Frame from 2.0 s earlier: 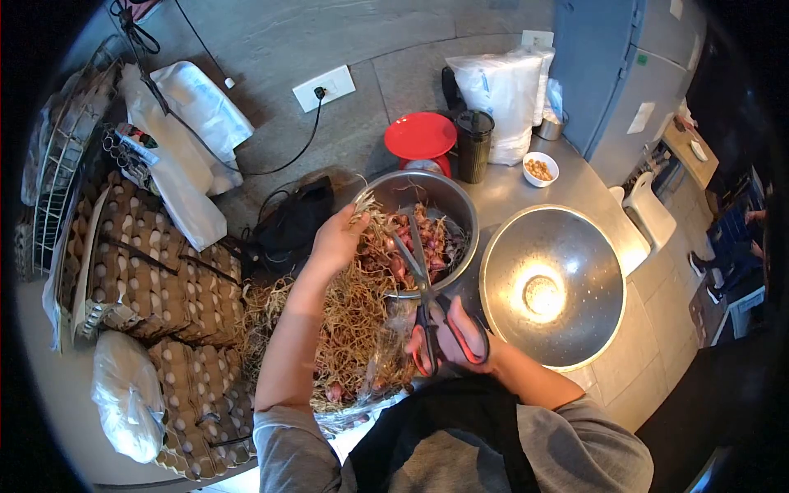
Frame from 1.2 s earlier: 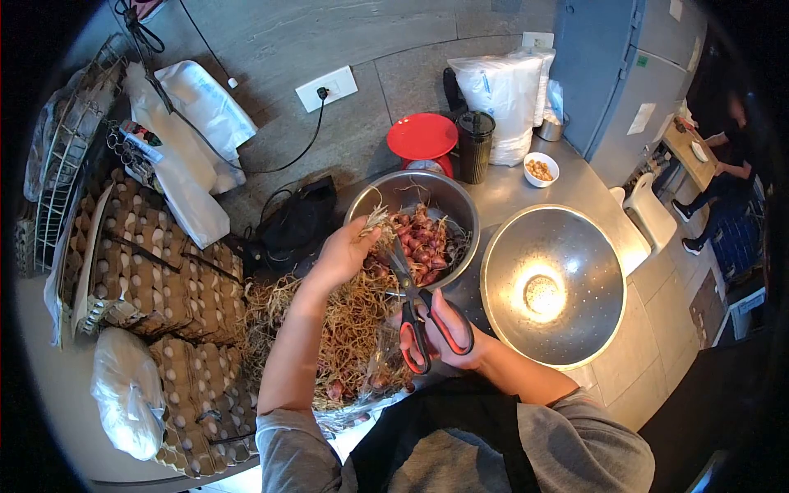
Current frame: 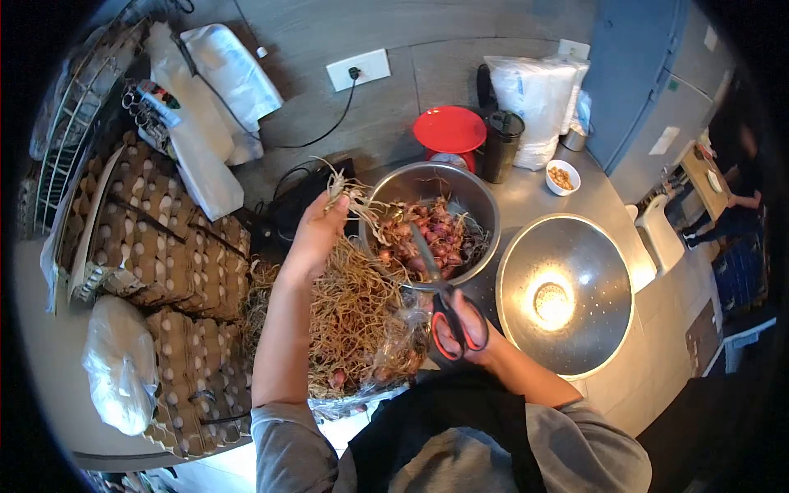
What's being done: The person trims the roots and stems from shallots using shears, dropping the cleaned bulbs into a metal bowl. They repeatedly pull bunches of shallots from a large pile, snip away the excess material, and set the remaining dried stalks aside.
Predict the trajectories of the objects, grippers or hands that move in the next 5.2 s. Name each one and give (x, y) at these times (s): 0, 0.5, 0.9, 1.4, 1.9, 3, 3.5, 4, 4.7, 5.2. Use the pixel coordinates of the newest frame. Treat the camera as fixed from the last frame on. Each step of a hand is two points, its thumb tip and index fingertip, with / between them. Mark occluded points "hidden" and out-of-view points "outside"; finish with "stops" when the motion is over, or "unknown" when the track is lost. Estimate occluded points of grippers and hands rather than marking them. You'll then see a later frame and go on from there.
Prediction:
red and black shears: (440, 287) (458, 302) (460, 305) (464, 311) (443, 282) (441, 299) (454, 298) (439, 296) (434, 283) (444, 284)
large bunch of dried shallot stalks: (346, 195) (315, 289) (310, 266) (347, 207) (409, 225) (401, 240) (390, 219) (406, 224) (404, 233) (398, 225)
left hand: (349, 194)/(347, 193) (339, 304)/(318, 282) (308, 279)/(306, 254) (349, 195)/(328, 191) (415, 226)/(413, 220) (395, 242)/(406, 231) (381, 211)/(388, 195) (403, 223)/(408, 202) (403, 228)/(407, 212) (393, 217)/(396, 204)
right hand: (461, 289)/(430, 311) (486, 316)/(442, 323) (484, 325)/(446, 332) (511, 337)/(448, 341) (469, 287)/(424, 306) (477, 303)/(425, 329) (478, 302)/(438, 328) (473, 298)/(422, 325) (463, 287)/(414, 311) (470, 292)/(425, 312)

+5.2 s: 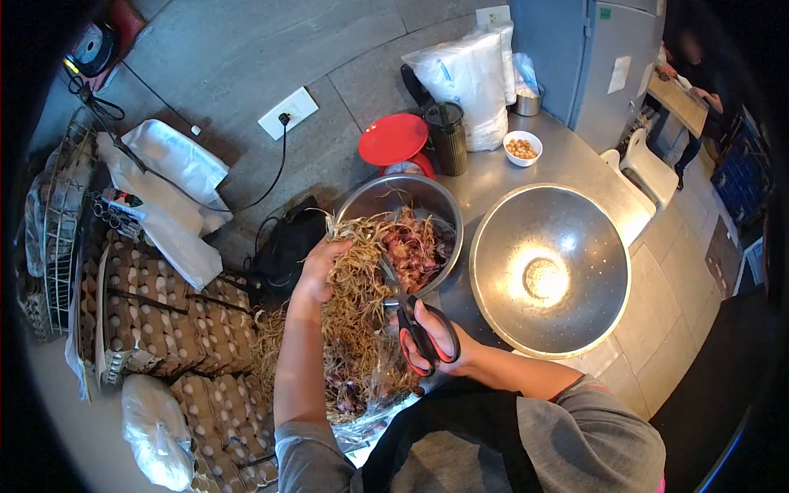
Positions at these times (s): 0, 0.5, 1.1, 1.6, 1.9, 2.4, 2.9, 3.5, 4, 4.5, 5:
red and black shears: (402, 298) (403, 298) (410, 293) (394, 302) (391, 303) (382, 300) (402, 298) (421, 300) (399, 330) (331, 346) (355, 318)
large bunch of dried shallot stalks: (356, 250) (359, 261) (350, 248) (352, 245) (339, 242) (352, 245) (354, 243) (316, 249) (260, 263) (250, 289) (258, 298)
left hand: (347, 246)/(351, 231) (350, 253)/(361, 237) (342, 238)/(345, 223) (346, 236)/(348, 220) (326, 227)/(327, 218) (345, 235)/(345, 221) (348, 233)/(348, 221) (305, 235)/(310, 227) (247, 246)/(252, 238) (234, 276)/(238, 260) (247, 299)/(243, 285)
right hand: (426, 300)/(395, 328) (428, 291)/(394, 326) (433, 285)/(403, 319) (429, 290)/(386, 333) (429, 290)/(382, 337) (399, 282)/(373, 319) (429, 291)/(395, 328) (444, 295)/(418, 330) (430, 321)/(398, 359) (351, 333)/(340, 374) (374, 326)/(363, 358)

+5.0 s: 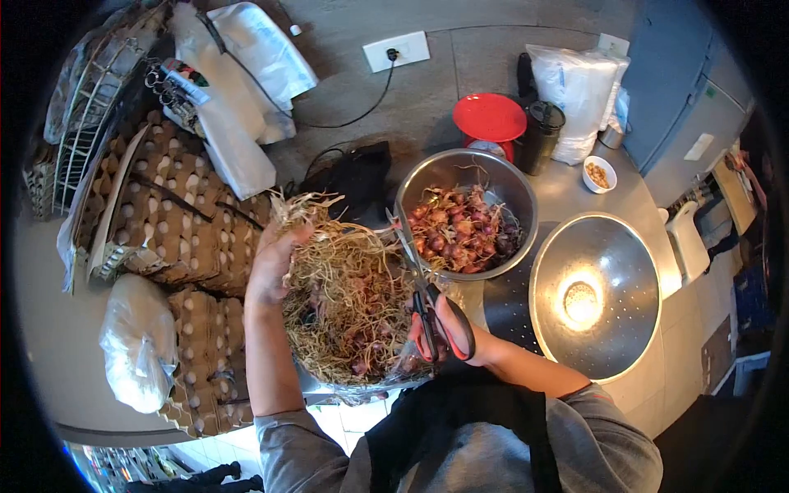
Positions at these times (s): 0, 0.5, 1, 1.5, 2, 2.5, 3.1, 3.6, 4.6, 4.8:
red and black shears: (420, 282) (462, 286) (496, 273) (485, 296) (455, 310) (470, 284) (471, 274) (464, 279) (457, 318) (443, 292)
large bunch of dried shallot stalks: (318, 228) (426, 257) (339, 219) (239, 182) (354, 155) (411, 199) (410, 231) (378, 223) (357, 212) (363, 227)
left hand: (308, 225)/(302, 208) (436, 251)/(429, 239) (338, 195)/(334, 191) (199, 122)/(216, 120) (336, 97)/(348, 99) (398, 143)/(400, 143) (389, 200)/(388, 192) (347, 196)/(351, 183) (323, 170)/(327, 153) (322, 193)/(334, 175)
right hand: (442, 298)/(410, 326) (473, 297)/(449, 320) (504, 288)/(476, 299) (513, 314)/(462, 332) (498, 323)/(434, 344) (489, 293)/(443, 306) (493, 272)/(454, 297) (489, 281)/(446, 300) (497, 317)/(440, 351) (475, 290)/(425, 322)

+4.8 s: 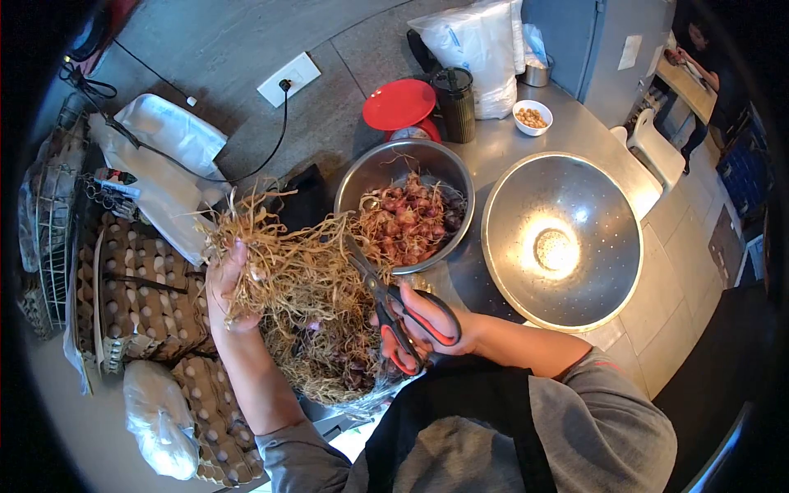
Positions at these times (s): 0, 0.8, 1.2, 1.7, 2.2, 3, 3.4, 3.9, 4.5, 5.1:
red and black shears: (380, 292) (434, 289) (385, 325) (423, 327) (335, 253) (264, 139) (393, 165) (405, 281) (416, 262) (371, 297)
large bunch of dried shallot stalks: (281, 259) (259, 230) (247, 227) (237, 233) (215, 253) (252, 256) (252, 217) (306, 200) (311, 194) (272, 197)
left hand: (233, 244)/(246, 223) (211, 197)/(231, 190) (195, 200)/(213, 184) (193, 202)/(207, 188) (177, 224)/(189, 205) (288, 280)/(280, 206) (243, 191)/(249, 181) (308, 179)/(307, 170) (297, 167)/(285, 166) (249, 165)/(245, 161)
right hand: (409, 280)/(376, 324) (463, 292)/(427, 328) (429, 314)/(396, 366) (462, 353)/(439, 347) (327, 306)/(331, 260) (254, 226)/(258, 168) (408, 184)/(375, 186) (451, 274)/(400, 319) (443, 258)/(406, 292) (410, 278)/(370, 334)

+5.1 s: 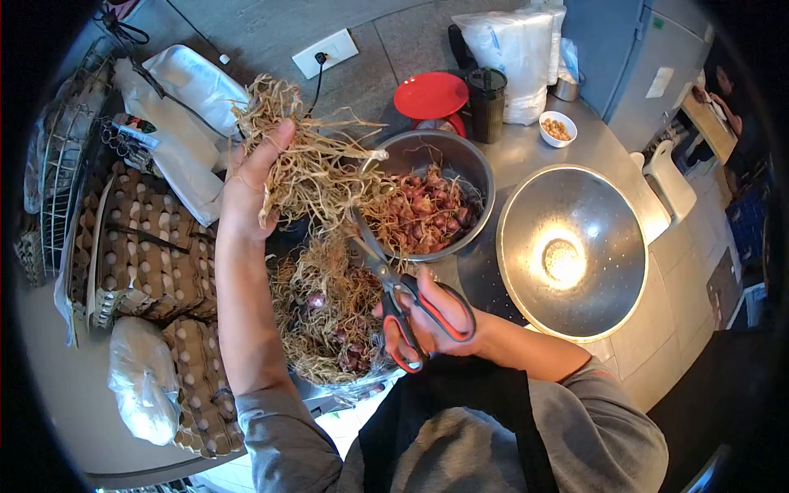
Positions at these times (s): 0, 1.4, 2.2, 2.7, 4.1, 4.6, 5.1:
red and black shears: (387, 277) (436, 260) (437, 262) (454, 267) (432, 258) (447, 258) (451, 261)
large bunch of dried shallot stalks: (306, 160) (208, 337) (262, 312) stops
left hand: (288, 124)/(280, 122) (182, 337)/(191, 328) (303, 285)/(295, 277) (284, 248)/(289, 259) (330, 221)/(334, 213) (331, 277)/(315, 276) (333, 240)/(331, 245)
right hand: (429, 264)/(380, 315) (471, 251)/(432, 284) (469, 264)/(434, 293) (471, 273)/(437, 296) (441, 272)/(440, 298) (461, 270)/(447, 288) (466, 277)/(452, 295)

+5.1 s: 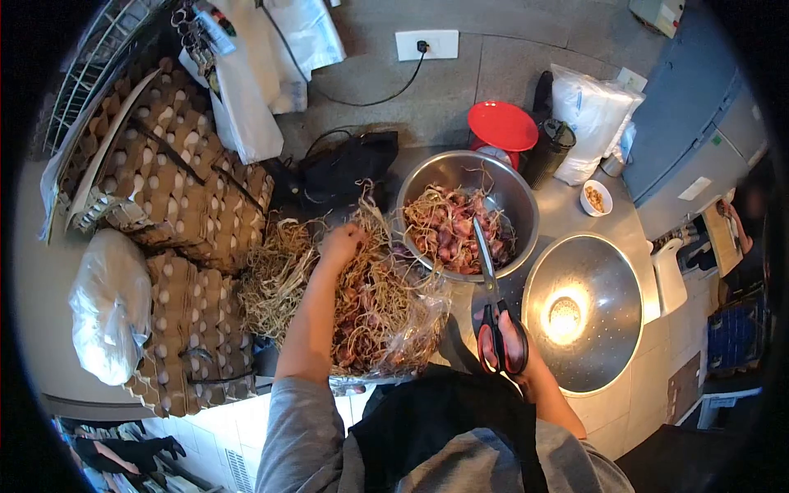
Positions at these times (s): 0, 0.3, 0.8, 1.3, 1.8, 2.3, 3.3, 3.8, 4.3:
red and black shears: (493, 291) (497, 288) (487, 310) (480, 277) (492, 264) (526, 294) (498, 310) (481, 267) (521, 276)
small bunch of dried shallot stalks: (367, 224) (360, 211) (382, 158) (478, 172) (472, 191) (416, 210) (461, 205) (455, 211) hidden
left hand: (363, 228)/(357, 231) (338, 171)/(342, 188) (347, 91)/(361, 107) (459, 127)/(471, 143) (445, 139)/(454, 153) (288, 207)/(277, 210) (460, 195)/(454, 191) (456, 207)/(447, 210) (277, 243)/(269, 241)
right hand: (507, 310)/(480, 322) (509, 307)/(483, 317) (525, 342)/(468, 334) (535, 290)/(451, 309) (528, 271)/(471, 284) (553, 303)/(502, 312) (537, 321)/(472, 335) (509, 270)/(463, 289) (546, 293)/(503, 298)

